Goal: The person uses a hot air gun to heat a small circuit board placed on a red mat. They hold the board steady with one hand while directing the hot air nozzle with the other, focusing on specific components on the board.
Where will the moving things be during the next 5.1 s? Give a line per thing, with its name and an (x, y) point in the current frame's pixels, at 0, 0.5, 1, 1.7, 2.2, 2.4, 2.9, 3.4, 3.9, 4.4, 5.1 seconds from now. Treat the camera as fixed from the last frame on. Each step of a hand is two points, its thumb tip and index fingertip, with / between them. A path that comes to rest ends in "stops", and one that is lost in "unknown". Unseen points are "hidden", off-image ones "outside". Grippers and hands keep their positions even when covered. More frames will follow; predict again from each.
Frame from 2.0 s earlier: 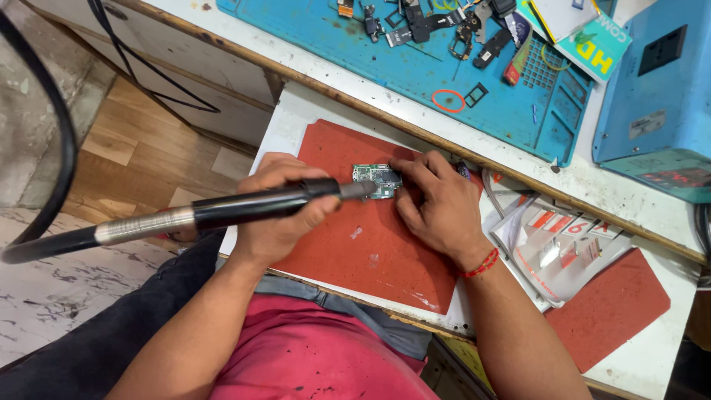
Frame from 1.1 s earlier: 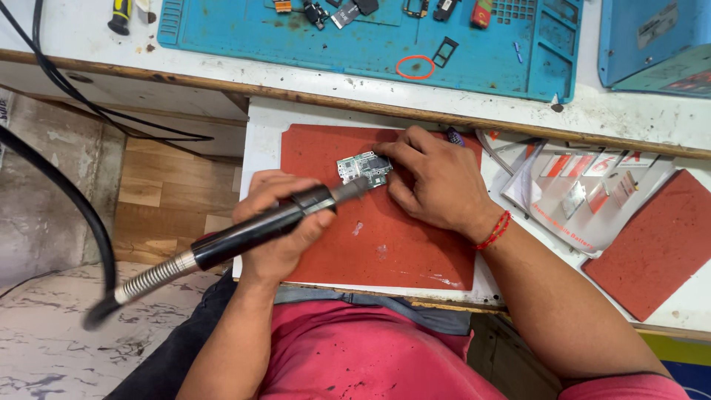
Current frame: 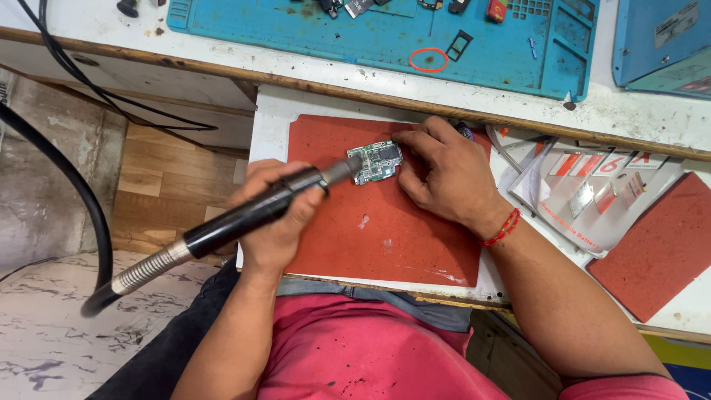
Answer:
black hot air gun: (231, 226) (234, 230) (237, 232) (238, 227) (241, 229) (241, 229) (236, 228) (229, 218) (285, 192) (237, 217) (238, 224)
small green circuit board: (374, 162) (380, 160) (380, 159) (380, 157) (381, 158) (382, 159) (381, 159) (379, 161) (383, 164) (381, 170) (385, 172)
left hand: (319, 190)/(303, 169) (321, 187)/(302, 170) (333, 196)/(312, 174) (335, 202)/(316, 181) (337, 199)/(318, 177) (337, 200)/(318, 176) (324, 191)/(304, 170) (322, 187)/(308, 167) (312, 190)/(298, 176) (314, 186)/(302, 173) (332, 192)/(315, 173)
right hand: (402, 165)/(396, 137) (396, 176)/(390, 139) (395, 176)/(389, 139) (395, 176)/(390, 139) (395, 176)/(391, 139) (396, 177)/(390, 139) (395, 175)/(389, 139) (400, 179)/(394, 140) (403, 188)/(397, 143) (404, 191)/(396, 148) (412, 189)/(397, 149)

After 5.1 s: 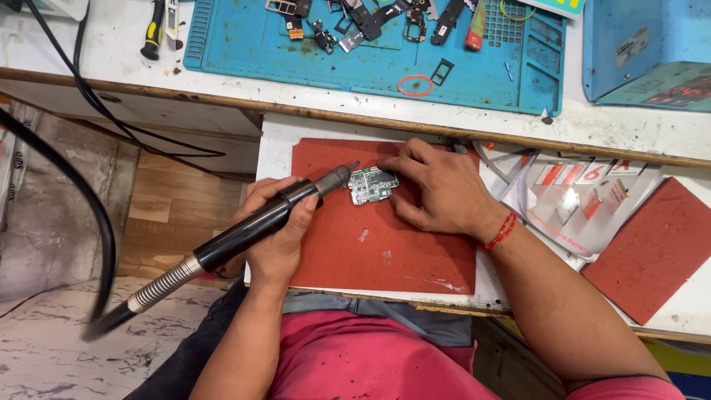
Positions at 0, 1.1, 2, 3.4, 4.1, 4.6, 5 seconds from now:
black hot air gun: (235, 240) (248, 242) (254, 243) (230, 242) (244, 238) (237, 249) (228, 249)
left hand: (322, 206)/(307, 190) (336, 215)/(318, 193) (335, 218)/(318, 194) (319, 203)/(302, 186) (327, 209)/(312, 190) (322, 212)/(306, 194) (320, 218)/(308, 202)

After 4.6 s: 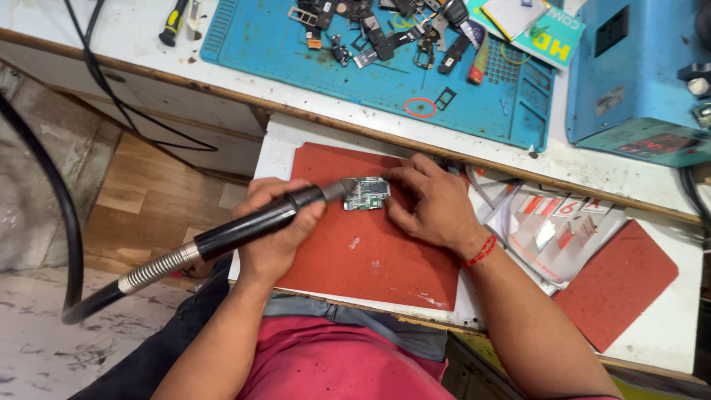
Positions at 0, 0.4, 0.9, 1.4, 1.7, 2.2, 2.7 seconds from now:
black hot air gun: (233, 234) (225, 234) (234, 232) (235, 232) (240, 228) (250, 236) (246, 234)

